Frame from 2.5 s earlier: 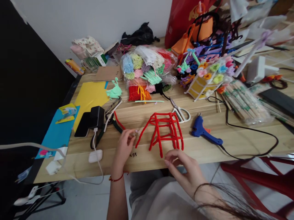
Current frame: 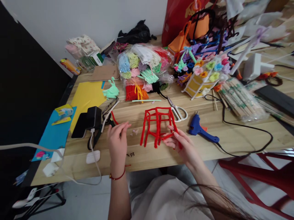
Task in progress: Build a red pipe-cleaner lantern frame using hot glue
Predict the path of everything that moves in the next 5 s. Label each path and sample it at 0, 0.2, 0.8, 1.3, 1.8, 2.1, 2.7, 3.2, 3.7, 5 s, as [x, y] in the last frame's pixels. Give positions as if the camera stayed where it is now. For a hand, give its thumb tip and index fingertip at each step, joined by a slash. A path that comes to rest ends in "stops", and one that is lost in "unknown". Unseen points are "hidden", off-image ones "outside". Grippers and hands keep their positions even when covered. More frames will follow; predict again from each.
red pipe-cleaner lantern frame: [159, 125] [157, 125] [157, 125] [155, 129] [154, 126] [156, 126] [156, 127] [160, 128] [162, 128] [160, 135]
left hand: [127, 127]/[130, 124] [129, 126]/[131, 118] [153, 136]/[155, 134] [147, 133]/[152, 132] [151, 137]/[154, 135] [155, 138]/[154, 135] [151, 139]/[152, 141] [144, 125]/[141, 120] [153, 132]/[151, 128] [160, 144]/[161, 147]
right hand: [174, 133]/[168, 128] [174, 134]/[167, 128] [170, 137]/[166, 137] [168, 140]/[165, 139] [172, 142]/[175, 131] [151, 152]/[154, 151] [172, 145]/[171, 145] [174, 138]/[171, 130] [167, 137]/[169, 135] [167, 145]/[164, 143]

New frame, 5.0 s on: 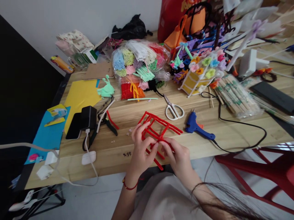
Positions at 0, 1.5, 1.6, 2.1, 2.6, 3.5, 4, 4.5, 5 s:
red pipe-cleaner lantern frame: [156, 134] [153, 134] [153, 133] [158, 135] [158, 134] [158, 133] [143, 119] [135, 113] [135, 115]
blue hot glue gun: [196, 127] [196, 127] [196, 127] [196, 127] [196, 127] [196, 127] [193, 124] [213, 123] [193, 131]
left hand: [156, 144]/[156, 146] [152, 148]/[149, 145] [152, 148]/[152, 146] [150, 146]/[152, 144] [151, 147]/[152, 147] [156, 145]/[158, 145] [147, 138]/[149, 135] [146, 132]/[148, 129] [147, 134]/[149, 130]
right hand: [162, 145]/[160, 142] [156, 146]/[155, 147] [156, 146]/[154, 147] [154, 147]/[157, 148] [155, 147]/[157, 146] [162, 143]/[161, 145] [191, 129]/[195, 119] [217, 132]/[206, 129] [199, 137]/[189, 139]

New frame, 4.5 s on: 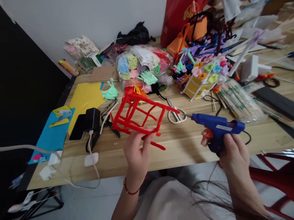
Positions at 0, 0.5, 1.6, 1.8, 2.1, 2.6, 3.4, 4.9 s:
red pipe-cleaner lantern frame: [140, 116] [140, 118] [141, 119] [139, 119] [147, 125] [154, 131] stops
blue hot glue gun: [217, 127] [197, 135] [197, 136] [195, 134] stops
left hand: [151, 135]/[153, 132] [151, 137]/[154, 133] [153, 137]/[155, 133] [150, 133]/[150, 132] [149, 132]/[149, 134] [159, 139]/[158, 141] [159, 146]/[159, 144] [162, 146]/[162, 145]
right hand: [222, 137]/[210, 133] [203, 141]/[193, 142] [201, 145]/[194, 142] unknown

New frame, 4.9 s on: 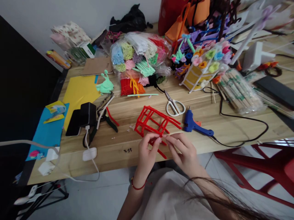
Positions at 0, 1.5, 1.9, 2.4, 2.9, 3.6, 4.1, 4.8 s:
red pipe-cleaner lantern frame: [153, 125] [146, 128] [148, 129] [147, 128] [145, 133] [147, 133] [149, 130] [147, 133]
left hand: [159, 139]/[160, 138] [150, 138]/[152, 137] [153, 141]/[154, 139] [148, 142]/[150, 139] [147, 143]/[147, 145] [138, 141]/[139, 142] [144, 150]/[141, 140] [157, 143]/[161, 141]
right hand: [170, 145]/[164, 137] [172, 134]/[169, 131] [164, 150]/[162, 141] [165, 146]/[161, 137] [158, 153]/[153, 143] [176, 145]/[179, 136] [165, 142]/[167, 139] [169, 135]/[166, 133]

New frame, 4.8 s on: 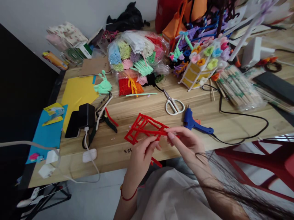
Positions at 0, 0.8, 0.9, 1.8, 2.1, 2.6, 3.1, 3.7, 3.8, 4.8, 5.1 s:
left hand: [157, 143]/[161, 141] [157, 144]/[159, 143] [158, 144]/[159, 143] [157, 144]/[160, 144] [157, 144]/[160, 144] [156, 143]/[159, 144] stops
right hand: [168, 135]/[166, 133] [169, 144]/[163, 140] [169, 145]/[162, 140] [169, 147]/[161, 142] [169, 146]/[161, 144] [167, 148]/[156, 138] [166, 148]/[159, 135] [168, 140]/[159, 133] [167, 140]/[157, 134] [188, 107]/[185, 105] [181, 106]/[179, 111]

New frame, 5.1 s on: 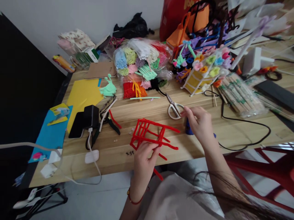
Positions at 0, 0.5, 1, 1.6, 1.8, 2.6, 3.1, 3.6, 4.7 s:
red pipe-cleaner lantern frame: [150, 137] [151, 137] [154, 135] [158, 128] [158, 127] stops
blue hot glue gun: [191, 128] [191, 128] [191, 128] [191, 128] [191, 128] [191, 128] [191, 128] [196, 127] [208, 135]
left hand: [159, 147]/[161, 149] [160, 147]/[162, 148] [153, 149]/[156, 144] [154, 148]/[151, 141] [155, 143]/[156, 141] [149, 139]/[146, 134] [148, 132]/[149, 127] [160, 136]/[160, 132] [165, 136]/[159, 138]
right hand: [184, 111]/[182, 115] [168, 149]/[161, 144] [172, 140]/[167, 138] [177, 130]/[181, 130] [181, 128]/[184, 125] [193, 125]/[196, 122] [189, 127]/[190, 123] [196, 133]/[198, 119] [199, 142]/[195, 140]

